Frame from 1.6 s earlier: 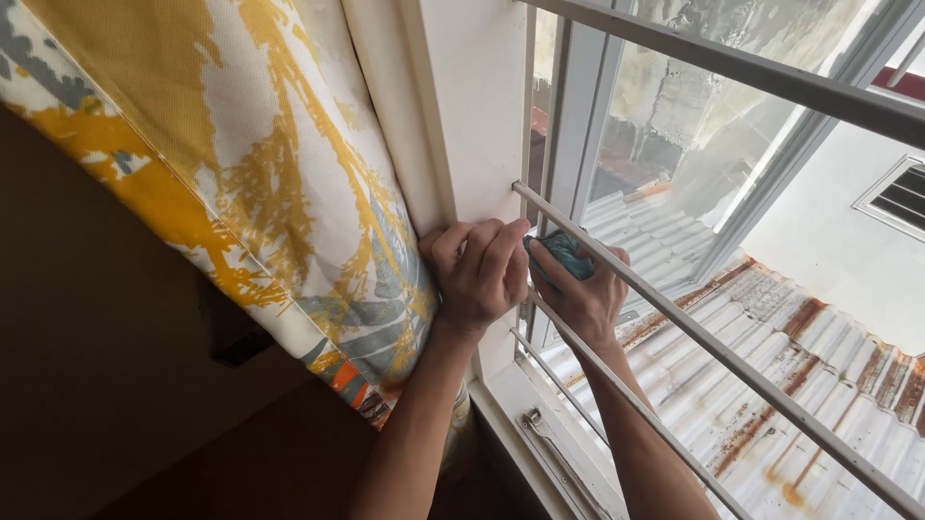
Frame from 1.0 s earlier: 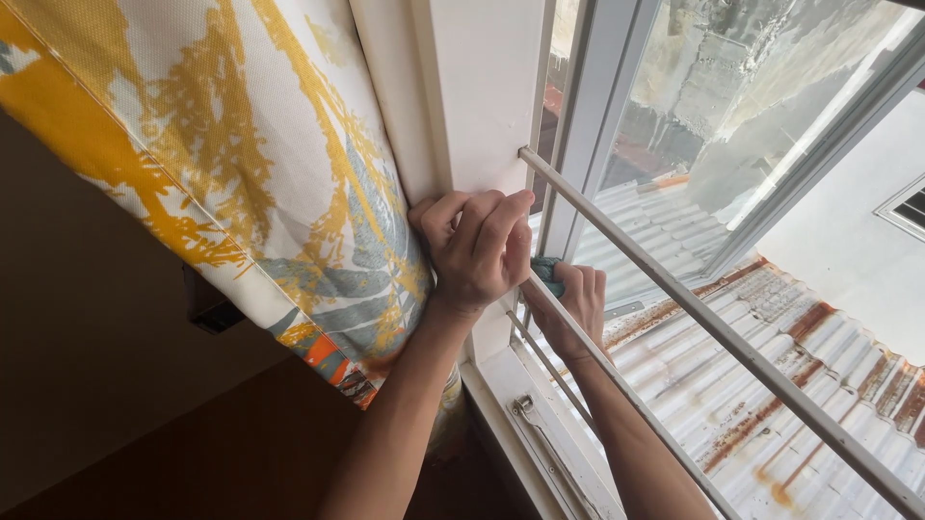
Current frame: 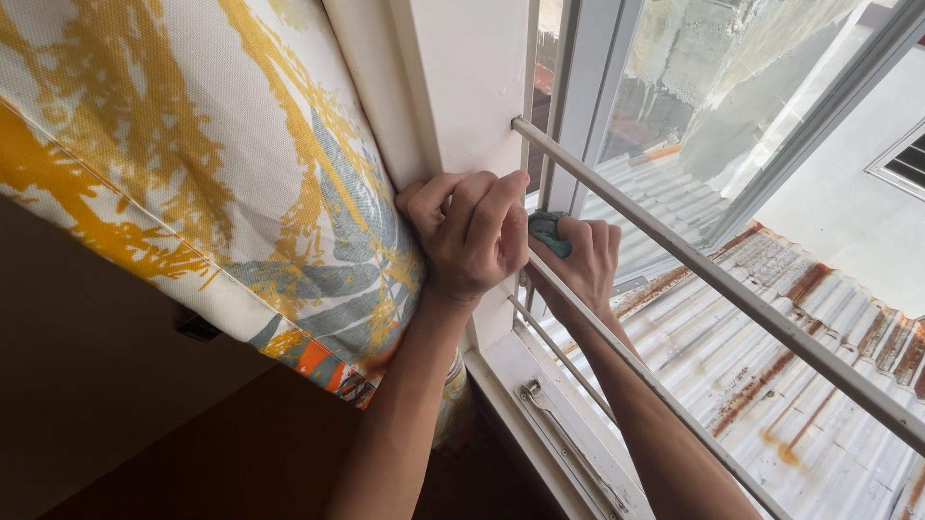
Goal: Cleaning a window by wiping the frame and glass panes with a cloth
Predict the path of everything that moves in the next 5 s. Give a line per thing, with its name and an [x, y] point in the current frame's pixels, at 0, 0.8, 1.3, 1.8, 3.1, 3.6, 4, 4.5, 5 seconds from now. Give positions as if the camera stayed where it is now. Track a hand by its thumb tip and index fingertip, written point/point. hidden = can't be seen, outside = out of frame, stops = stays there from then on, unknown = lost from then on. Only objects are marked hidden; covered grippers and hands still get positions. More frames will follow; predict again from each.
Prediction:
teal cleaning cloth: [548, 233] [546, 292] [533, 274] [538, 313] [535, 299] [527, 338] [560, 344] [526, 299] [525, 305]
right hand: [529, 245]/[527, 245] [533, 302]/[545, 280] [521, 272]/[529, 274] [531, 299]/[518, 284] [540, 310]/[511, 288] [541, 342]/[524, 334] [563, 327]/[526, 309] [532, 305]/[514, 281] [527, 303]/[511, 287]

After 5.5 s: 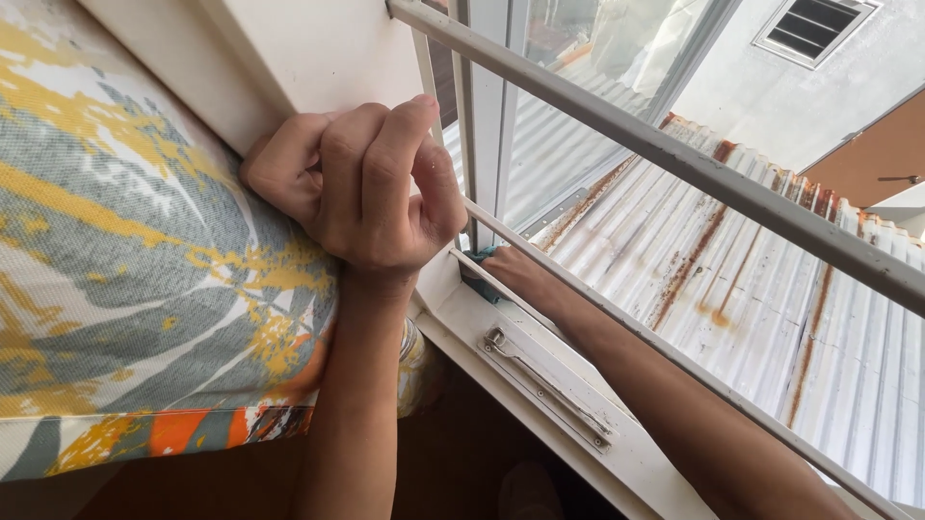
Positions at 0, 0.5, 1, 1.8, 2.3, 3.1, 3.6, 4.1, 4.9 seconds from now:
teal cleaning cloth: [481, 274] [486, 268] [513, 297] [548, 318] [532, 317] [578, 346] [601, 259] [588, 491] [643, 403]
left hand: [409, 137]/[427, 107] [408, 126]/[425, 92] [406, 134]/[424, 99] [399, 135]/[424, 98] [401, 132]/[426, 95] [405, 128]/[427, 96] [417, 214]/[457, 193] [571, 468]/[578, 433] [619, 390]/[647, 399]
right hand: [481, 264]/[484, 272] [501, 279]/[486, 284] [515, 282]/[481, 285] [513, 303]/[513, 310] [524, 305]/[501, 303] [532, 337]/[561, 340] [613, 256]/[598, 229] outside/[596, 469] outside

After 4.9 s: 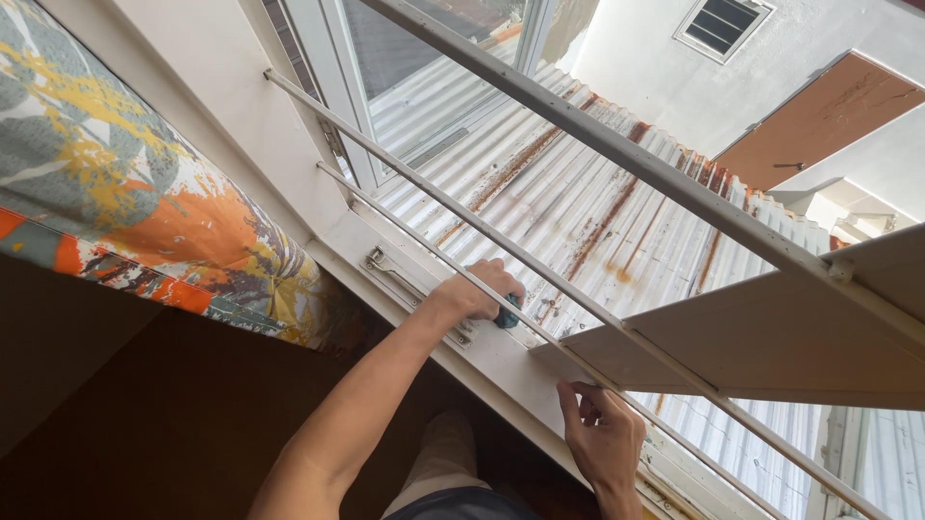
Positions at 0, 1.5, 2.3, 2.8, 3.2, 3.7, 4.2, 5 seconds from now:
teal cleaning cloth: [507, 311] [525, 325] [522, 323] [503, 310] [433, 249] [412, 235] [493, 293] [594, 445]
left hand: [488, 300]/[512, 307] [502, 311]/[527, 315] [500, 309]/[520, 319] [487, 298]/[503, 304] [414, 246]/[437, 252] [392, 231]/[413, 229] [482, 293]/[492, 295] [570, 440]/[601, 433]
right hand: [563, 386]/[565, 393] [545, 384]/[538, 377] [551, 388]/[544, 379] [547, 386]/[543, 378] [549, 387]/[543, 378] [552, 385]/[547, 377] [551, 384]/[547, 378] [665, 454]/[658, 419]

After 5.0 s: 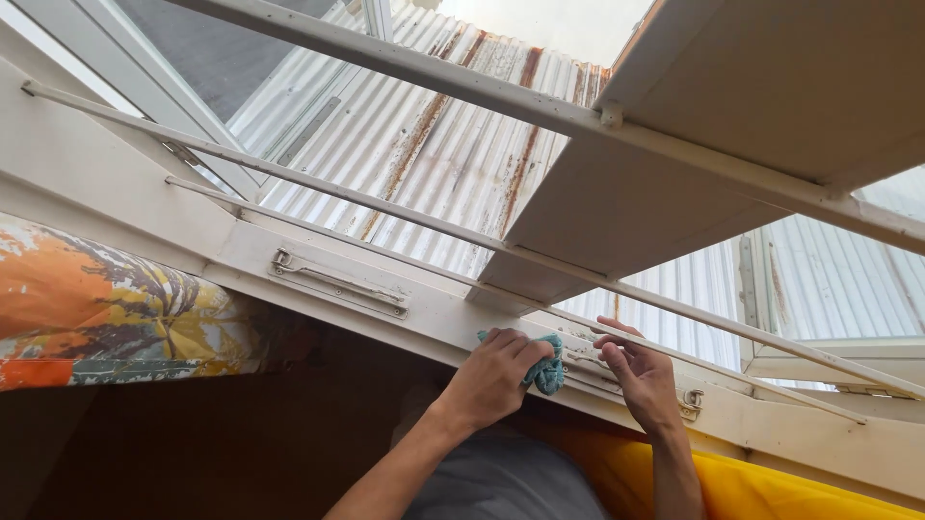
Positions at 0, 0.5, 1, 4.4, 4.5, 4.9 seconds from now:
teal cleaning cloth: [543, 367] [599, 297] [562, 311] hidden [259, 320] [239, 324]
left hand: [522, 371]/[547, 354] [562, 359]/[575, 334] [532, 353]/[543, 343] unknown
right hand: [606, 353]/[596, 323] [589, 291]/[602, 288] [571, 324]/[578, 311] unknown

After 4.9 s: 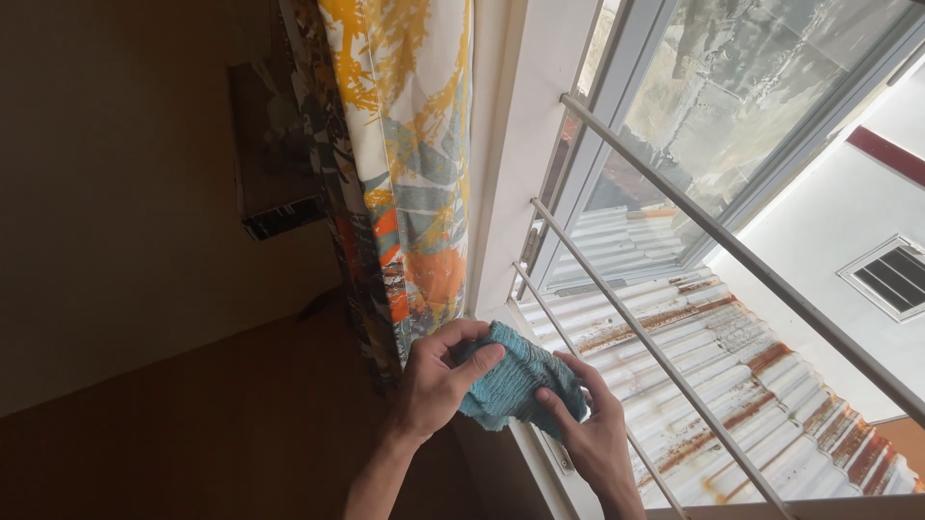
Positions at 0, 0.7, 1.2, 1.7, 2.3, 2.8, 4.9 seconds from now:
teal cleaning cloth: [517, 381] [514, 388] [501, 367] [478, 466] [537, 386] [498, 400] hidden
left hand: [498, 351]/[496, 332] [469, 358]/[486, 323] [419, 346]/[416, 341] [464, 419]/[477, 383] [513, 444]/[503, 335] [497, 354]/[498, 327] unknown
right hand: [538, 391]/[550, 360] [579, 362]/[554, 351] [574, 346]/[561, 344] [547, 418]/[522, 404] [574, 347]/[569, 365] [518, 393]/[553, 325] unknown

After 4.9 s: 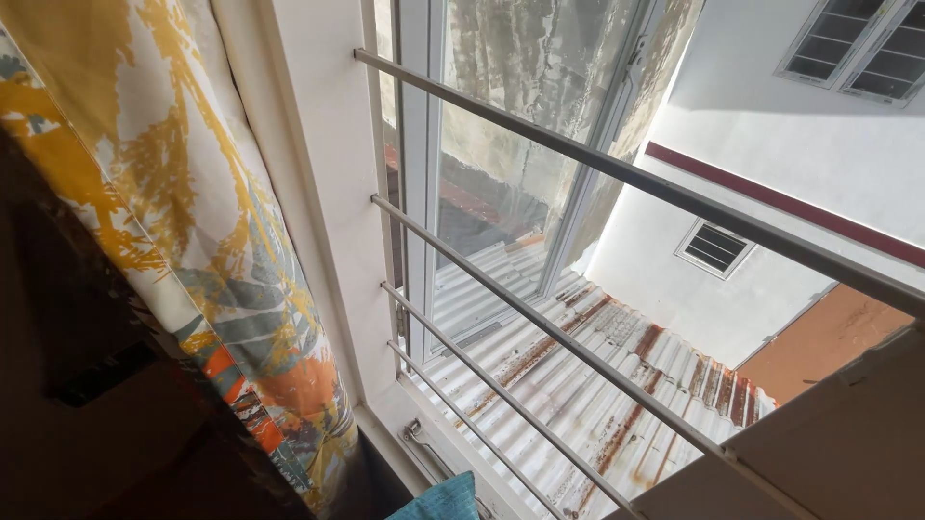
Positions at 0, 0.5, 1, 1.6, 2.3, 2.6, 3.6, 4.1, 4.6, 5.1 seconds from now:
teal cleaning cloth: hidden hidden hidden [509, 321] [512, 318] [506, 320] [501, 398] [449, 273] [466, 190] [536, 113]
grey-framed glass casement window: [513, 152] [513, 152] [513, 152] [513, 152] [526, 134] [542, 136] [549, 135] stops

